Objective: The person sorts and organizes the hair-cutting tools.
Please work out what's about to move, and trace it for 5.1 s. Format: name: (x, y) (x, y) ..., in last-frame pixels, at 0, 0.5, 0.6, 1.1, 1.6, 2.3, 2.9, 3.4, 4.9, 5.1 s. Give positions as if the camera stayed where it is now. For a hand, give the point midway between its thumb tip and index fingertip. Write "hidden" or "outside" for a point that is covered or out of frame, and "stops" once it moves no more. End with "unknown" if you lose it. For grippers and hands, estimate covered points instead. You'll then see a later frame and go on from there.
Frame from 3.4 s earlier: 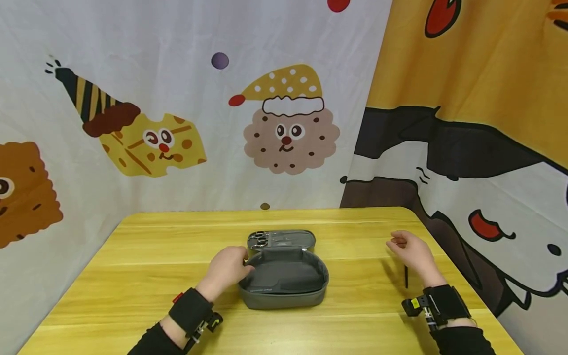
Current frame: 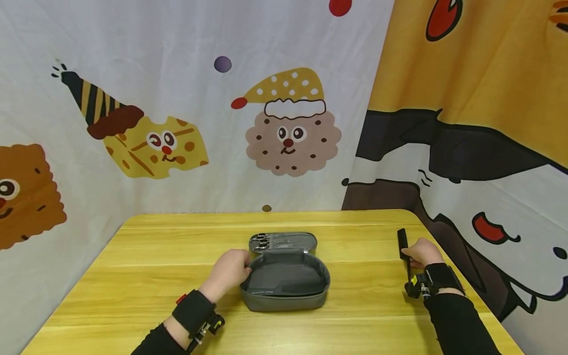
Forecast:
black tail comb: (405, 250) (401, 246) (400, 244) (391, 238) (380, 235) (364, 225) (332, 228) (317, 231) (306, 236) (304, 237)
left hand: (250, 271) (250, 272) (249, 272) (249, 271) (251, 271) (272, 246) (291, 244) (299, 247) (295, 252) (293, 252)
right hand: (412, 255) (409, 248) (407, 246) (395, 240) (384, 235) (367, 225) (339, 226) (324, 231) (311, 237) (311, 240)

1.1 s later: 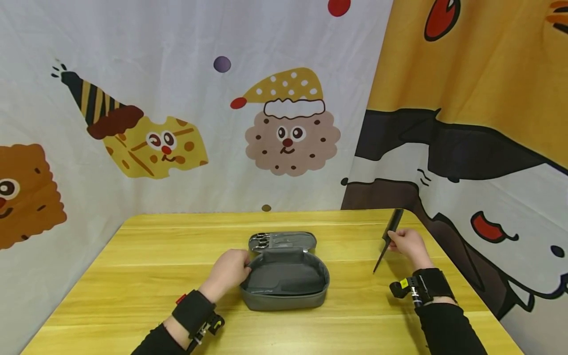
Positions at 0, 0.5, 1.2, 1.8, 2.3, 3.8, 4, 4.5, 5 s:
black tail comb: (390, 237) (378, 234) (362, 224) (331, 227) (316, 230) (304, 235) (302, 235) (296, 242) (291, 254)
left hand: (249, 271) (250, 270) (272, 245) (291, 243) (298, 247) (295, 251) (293, 252) (287, 257) (282, 266)
right hand: (394, 239) (383, 234) (366, 224) (338, 226) (323, 230) (310, 236) (310, 240) (317, 248) (322, 257)

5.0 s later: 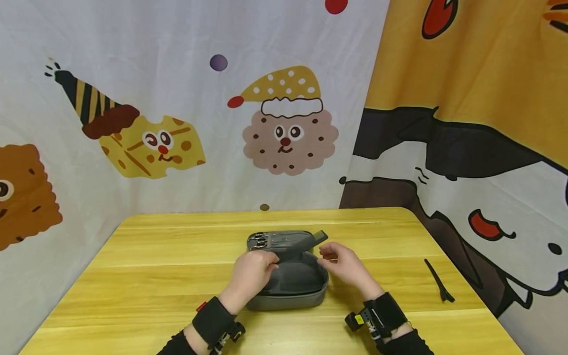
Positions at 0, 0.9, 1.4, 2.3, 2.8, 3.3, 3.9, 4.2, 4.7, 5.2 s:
black tail comb: (289, 253) (287, 277) (288, 283) (288, 284) (287, 283) stops
left hand: (280, 266) (271, 278) (266, 281) (267, 283) (268, 284) (268, 284) (270, 269) (260, 260) (252, 263) (249, 267)

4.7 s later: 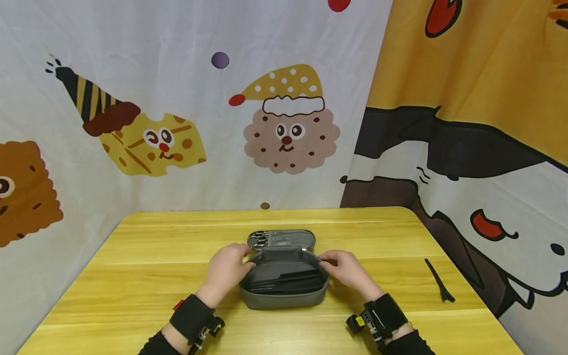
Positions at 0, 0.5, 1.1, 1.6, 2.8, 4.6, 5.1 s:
black hair clip: (439, 282) (439, 282) (439, 282) (439, 282) (439, 282) hidden (417, 268)

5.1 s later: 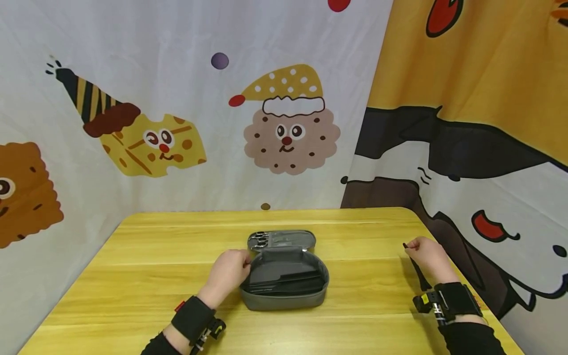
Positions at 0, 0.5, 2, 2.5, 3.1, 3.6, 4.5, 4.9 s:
black hair clip: (417, 269) (385, 255) (313, 248) (299, 252) (296, 252) (289, 253) (280, 263) (281, 266)
left hand: (250, 268) (249, 268) (297, 259) (300, 260) (295, 260) (287, 259) (276, 264) (275, 268)
right hand: (413, 252) (385, 238) (321, 233) (307, 240) (304, 244) (309, 242) (320, 265) (321, 265)

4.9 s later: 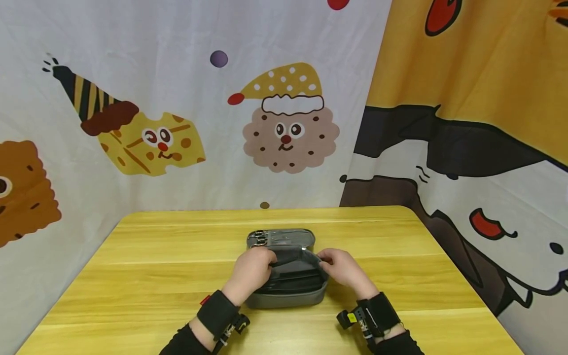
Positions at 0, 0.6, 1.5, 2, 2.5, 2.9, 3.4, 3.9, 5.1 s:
left hand: (274, 266) (273, 267) (266, 246) (256, 236) (250, 233) (249, 241) (251, 242) stops
right hand: (320, 264) (320, 264) (322, 252) (326, 243) (325, 240) (321, 240) (314, 241) (313, 240) (317, 231)

